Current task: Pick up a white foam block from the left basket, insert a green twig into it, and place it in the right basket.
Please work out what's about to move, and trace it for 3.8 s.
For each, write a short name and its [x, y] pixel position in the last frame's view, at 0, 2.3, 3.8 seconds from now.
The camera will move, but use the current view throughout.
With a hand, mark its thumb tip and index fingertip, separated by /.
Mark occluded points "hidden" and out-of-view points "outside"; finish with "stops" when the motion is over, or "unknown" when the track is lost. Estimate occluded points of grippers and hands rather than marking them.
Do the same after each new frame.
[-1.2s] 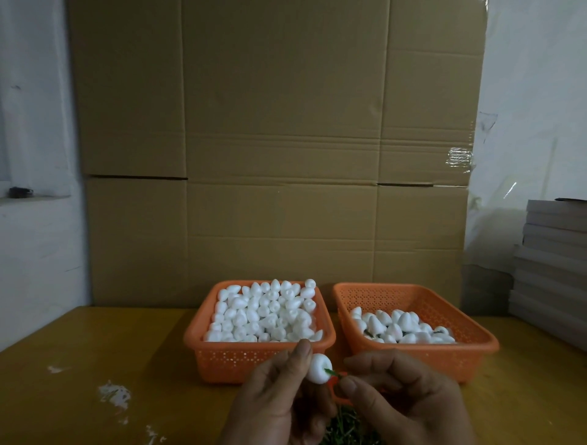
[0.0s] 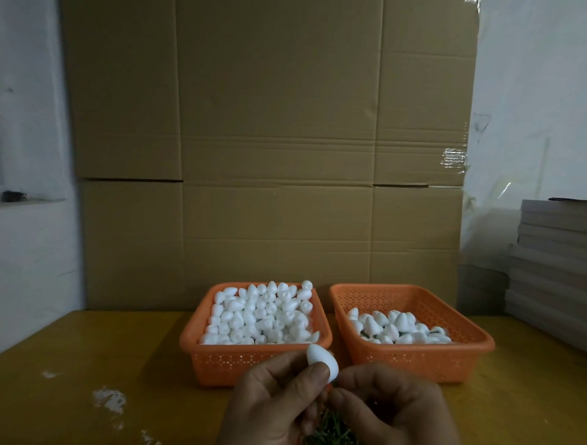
white foam block: [322, 362] [348, 313] [378, 323]
left hand: [344, 397]/[343, 368] [358, 399]/[335, 363] [343, 388]/[335, 398]
right hand: [326, 412]/[322, 400] [354, 334]/[347, 338] [396, 322]/[386, 327]

